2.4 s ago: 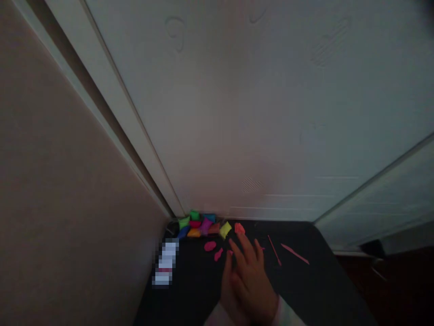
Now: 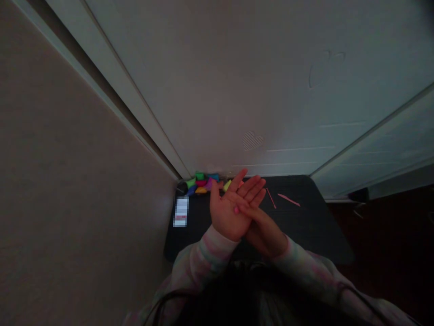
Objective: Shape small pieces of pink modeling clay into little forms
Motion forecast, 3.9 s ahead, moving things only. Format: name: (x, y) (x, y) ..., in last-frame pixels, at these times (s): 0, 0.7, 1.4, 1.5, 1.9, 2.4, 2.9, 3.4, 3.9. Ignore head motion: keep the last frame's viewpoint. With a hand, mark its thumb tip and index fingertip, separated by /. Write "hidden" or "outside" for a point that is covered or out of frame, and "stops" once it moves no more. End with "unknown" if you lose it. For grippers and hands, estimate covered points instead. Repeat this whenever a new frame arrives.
small pink clay piece: (236, 210) (234, 209) (233, 209) (233, 209) (235, 212) (253, 210) (260, 208) (250, 200) (257, 203)
left hand: (216, 180)/(246, 171) (212, 181)/(245, 166) (212, 179)/(245, 168) (211, 179)/(243, 170) (205, 179)/(235, 164) (216, 185)/(233, 172) (263, 217)/(267, 201) (248, 202)/(254, 200) (258, 210)/(259, 197)
right hand: (239, 204)/(233, 192) (235, 212)/(237, 186) (233, 208)/(230, 190) (233, 207)/(231, 189) (239, 216)/(238, 204) (251, 212)/(248, 213) (259, 209)/(254, 210) (257, 209)/(253, 199) (261, 203)/(258, 205)

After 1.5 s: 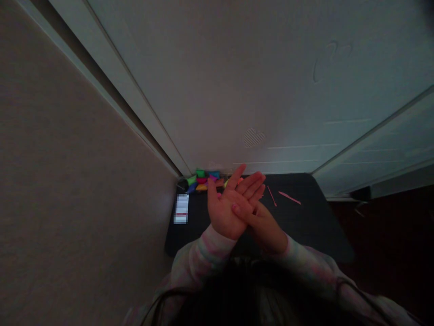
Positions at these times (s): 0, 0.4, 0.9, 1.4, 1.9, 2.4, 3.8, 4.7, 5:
small pink clay piece: (233, 206) (235, 210) (254, 208) (261, 206) (251, 198) (258, 202) (255, 198) stops
left hand: (211, 177)/(244, 167) (206, 177)/(236, 161) (216, 183)/(234, 169) (264, 216)/(268, 199) (249, 200)/(256, 198) (259, 208)/(260, 195) (255, 202)/(258, 202) (248, 202)/(256, 198) (246, 200)/(253, 201)
right hand: (234, 205)/(232, 186) (240, 214)/(239, 202) (252, 210)/(249, 212) (260, 208)/(255, 208) (258, 207)/(254, 197) (262, 201)/(259, 203) (260, 202)/(254, 194) (257, 201)/(249, 202) (259, 204)/(254, 198)

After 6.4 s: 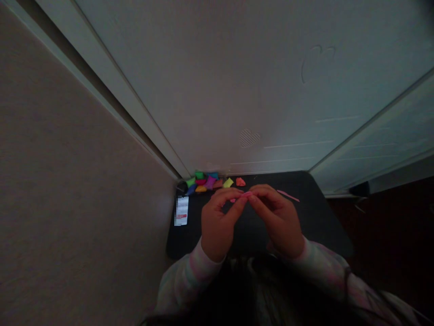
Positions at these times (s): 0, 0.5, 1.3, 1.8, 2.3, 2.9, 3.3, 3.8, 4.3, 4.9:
right hand: (248, 198)/(245, 199) (246, 198)/(243, 200) (249, 197)/(247, 199) (254, 195)/(251, 195) (252, 196)/(247, 199) (248, 197)/(247, 198) (245, 201)/(244, 199) (243, 204)/(238, 199) (242, 205)/(238, 197) (244, 198)/(242, 202)

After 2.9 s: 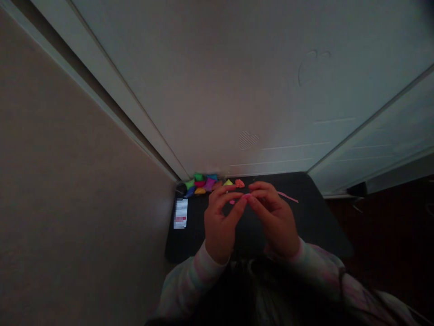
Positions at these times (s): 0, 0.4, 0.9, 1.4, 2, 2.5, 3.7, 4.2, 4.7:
left hand: (244, 199)/(245, 198) (241, 199)/(244, 199) (239, 200)/(241, 198) (238, 198)/(240, 198) (244, 200)/(246, 195) (243, 201)/(247, 199) (243, 202)/(244, 200) (240, 200)/(243, 201) (232, 198)/(237, 198)
right hand: (247, 198)/(247, 200) (245, 202)/(244, 200) (242, 206)/(237, 201) (241, 207)/(237, 199) (244, 200)/(242, 204) (242, 200)/(238, 197) (247, 196)/(244, 198) (245, 198)/(243, 199) (247, 198)/(246, 194)

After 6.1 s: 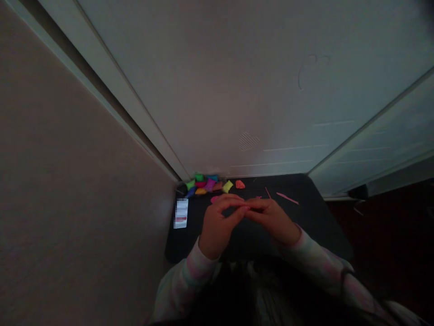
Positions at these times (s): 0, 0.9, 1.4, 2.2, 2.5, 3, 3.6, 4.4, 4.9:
small pink clay piece: (246, 207) (241, 203) (241, 198) (245, 214) (248, 220) (244, 219) stops
left hand: (247, 208)/(249, 209) (238, 199)/(239, 197) (240, 202)/(240, 198) (243, 216)/(244, 218) (245, 221)/(246, 222) (242, 222)/(245, 221) stops
right hand: (238, 212)/(235, 216) (237, 209)/(233, 207) (242, 200)/(240, 202) (244, 215)/(242, 218) (248, 221)/(245, 226) (246, 222)/(243, 224) (245, 223)/(242, 223) (244, 221)/(243, 225) (244, 221)/(240, 221)

